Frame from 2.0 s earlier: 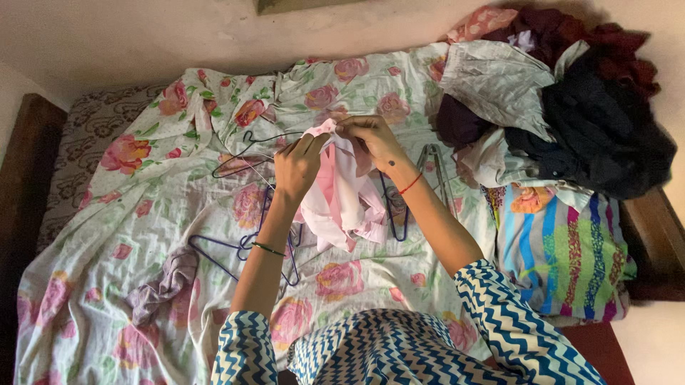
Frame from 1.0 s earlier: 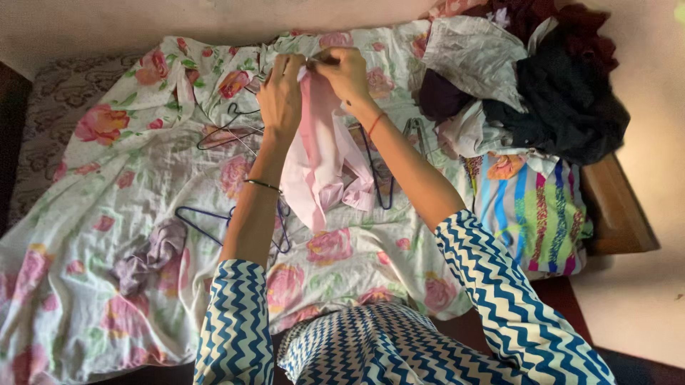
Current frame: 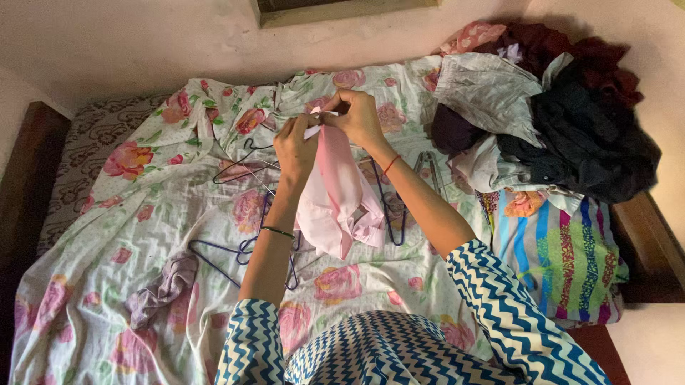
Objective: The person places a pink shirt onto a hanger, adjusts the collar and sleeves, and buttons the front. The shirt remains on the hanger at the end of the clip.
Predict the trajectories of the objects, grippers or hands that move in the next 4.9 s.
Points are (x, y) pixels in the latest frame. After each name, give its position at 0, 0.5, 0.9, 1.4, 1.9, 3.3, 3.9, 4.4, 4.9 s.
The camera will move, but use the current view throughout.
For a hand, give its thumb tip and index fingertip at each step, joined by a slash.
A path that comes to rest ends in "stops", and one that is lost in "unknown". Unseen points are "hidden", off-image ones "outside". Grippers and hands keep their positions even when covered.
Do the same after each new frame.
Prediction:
pink shirt: (335, 187) (329, 185) (329, 181) (331, 184) (339, 194) (350, 192) (343, 188) (339, 162) (338, 115)
left hand: (314, 125)/(313, 118) (324, 119)/(322, 107) (317, 116)/(314, 114) (319, 121)/(316, 116) (315, 124)/(313, 120) (337, 137)/(335, 136) (332, 129)/(330, 126) (323, 189)/(328, 181) (299, 98)/(282, 73)
right hand: (323, 118)/(327, 111) (330, 120)/(331, 114) (330, 115)/(333, 112) (337, 118)/(335, 113) (330, 136)/(329, 128) (358, 134)/(352, 128) (361, 106)/(359, 111) (353, 91)/(353, 94) (371, 82)/(372, 83)

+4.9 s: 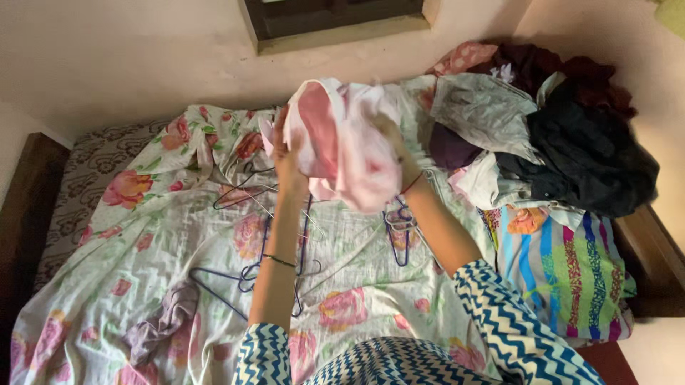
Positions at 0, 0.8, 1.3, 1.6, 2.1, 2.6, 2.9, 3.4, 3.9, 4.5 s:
pink shirt: (340, 144) (310, 168) (281, 160) (302, 137) (304, 125) (289, 65) (311, 167) (352, 191) (316, 159) (263, 203)
left hand: (301, 132)/(284, 107) (273, 65)/(266, 63) (160, 60)/(147, 59) (173, 79)/(155, 78) (183, 86)/(160, 70) (225, 131)/(206, 112) (193, 132)/(174, 111) (272, 154)/(266, 139) (219, 111)/(187, 93) (226, 145)/(211, 135)
right hand: (371, 111)/(372, 111) (392, 94)/(424, 63) (375, 57)/(368, 53) (384, 41)/(381, 39) (436, 12)/(439, 9) outside (398, 99)/(408, 88) (383, 55)/(381, 54) (392, 82)/(395, 75) (378, 160)/(383, 161)

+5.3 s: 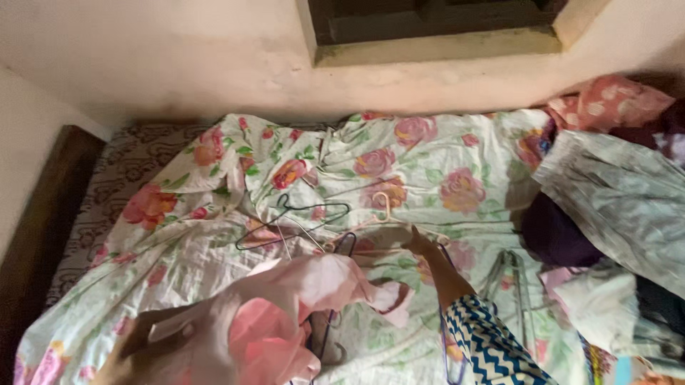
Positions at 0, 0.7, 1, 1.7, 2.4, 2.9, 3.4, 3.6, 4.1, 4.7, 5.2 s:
pink shirt: (273, 321) (274, 325) (265, 338) outside outside outside outside (319, 377) (346, 361) outside (309, 377)
peach plastic hanger: (387, 229) (382, 241) (385, 238) (408, 139) (630, 364) (417, 341) (308, 208) (341, 158) (354, 170) (457, 279) (338, 214)
left hand: (193, 329)/(190, 315) (196, 327)/(195, 315) (195, 322)/(211, 303) (158, 365)/(179, 324) (111, 289)/(140, 243) (216, 259)/(247, 239) (194, 222)/(219, 165) (253, 277)/(287, 199) (329, 298)/(360, 286) (313, 341)/(333, 305) (189, 313)/(196, 310)
right hand: (392, 250)/(405, 220) (398, 263)/(405, 247) (410, 245)/(412, 243) (461, 197)/(455, 185) outside outside/(625, 353) (426, 256)/(409, 236) (416, 196)/(415, 195) (448, 184)/(470, 138) (540, 133)/(520, 134) (486, 172)/(485, 156)

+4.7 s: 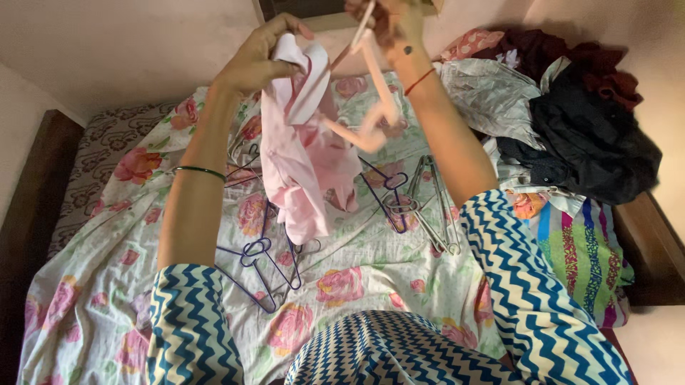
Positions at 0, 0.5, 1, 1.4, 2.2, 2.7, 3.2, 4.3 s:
pink shirt: (303, 144) (295, 144) (323, 156) (331, 157) (310, 178) (314, 175) (315, 196) (354, 233)
peach plastic hanger: (364, 91) (299, 74) (326, 95) (324, 97) (302, 104) (294, 88) (285, 126) (427, 192)
left hand: (296, 73)/(301, 35) (250, 40)/(258, 19) (286, 114)/(287, 101) (285, 114)/(272, 106) (274, 102)/(278, 99) (270, 114)/(267, 112) (264, 132)/(260, 130) (392, 216)/(385, 202)
right hand: outside (368, 34)/(366, 24) (398, 20)/(393, 17) (396, 25)/(391, 23) (330, 94)/(310, 76) (314, 83)/(292, 71) (316, 140)/(295, 115) (418, 183)/(403, 161)

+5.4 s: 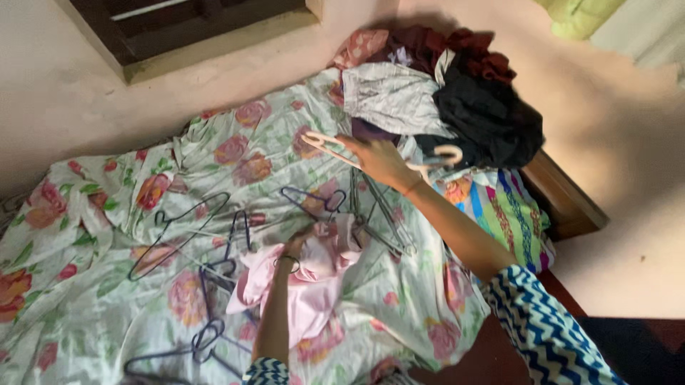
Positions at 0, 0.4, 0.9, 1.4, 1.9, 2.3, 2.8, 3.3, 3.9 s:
pink shirt: (300, 278) (290, 266) (299, 269) (289, 260) (303, 264) (306, 276) (319, 275) (323, 289) (323, 289)
peach plastic hanger: (385, 166) (365, 190) (374, 242) (367, 224) (367, 224) (405, 242) (338, 205) (302, 213) (298, 181)
grey plastic hanger: (380, 214) (380, 214) (380, 214) (360, 186) (349, 175) (375, 154) (304, 132) (310, 155) (314, 174)
left hand: (319, 242)/(305, 242) (285, 275)/(276, 275) (243, 243)/(243, 241) (256, 247)/(263, 245) (234, 235)/(233, 224) (226, 218)/(225, 211) (226, 198)/(228, 193) (290, 220)/(270, 194) (299, 188)/(295, 191)
right hand: (356, 157)/(338, 136) (341, 164)/(328, 148) (344, 206)/(342, 200) (362, 188)/(369, 183) (332, 165)/(336, 164) (317, 166)/(319, 167) (311, 121)/(303, 115) (292, 117)/(288, 119) (297, 155)/(296, 153)

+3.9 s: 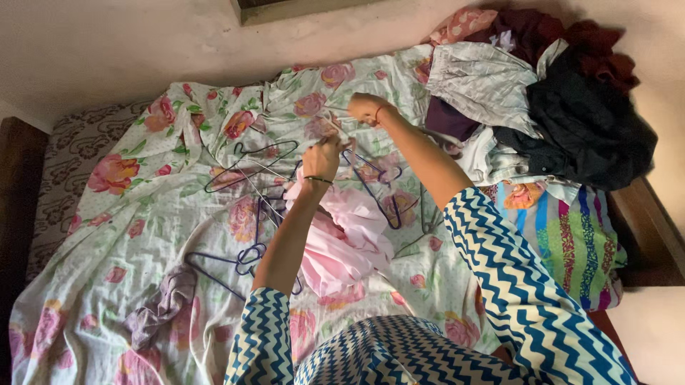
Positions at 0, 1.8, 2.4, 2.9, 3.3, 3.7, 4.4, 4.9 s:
pink shirt: (340, 237) (295, 140) (269, 139) (270, 166) (299, 165) (291, 149) (265, 156) (238, 158)
grey plastic hanger: (359, 134) (317, 43) (312, 84) (283, 62) (265, 22) (391, 69) (303, 8) (320, 110)
left hand: (340, 143)/(336, 144) (235, 88)/(247, 92) (209, 49)/(224, 58) (207, 56)/(207, 56) (268, 100)/(236, 84) (233, 73)/(210, 47) (237, 92)/(221, 59) (172, 27)/outside
right hand: (348, 113)/(348, 112) outside (332, 152)/(304, 126) (304, 112)/(303, 98) (285, 44)/(291, 42) (318, 3)/(334, 13) (320, 45)/(310, 24) (303, 102)/(295, 82)

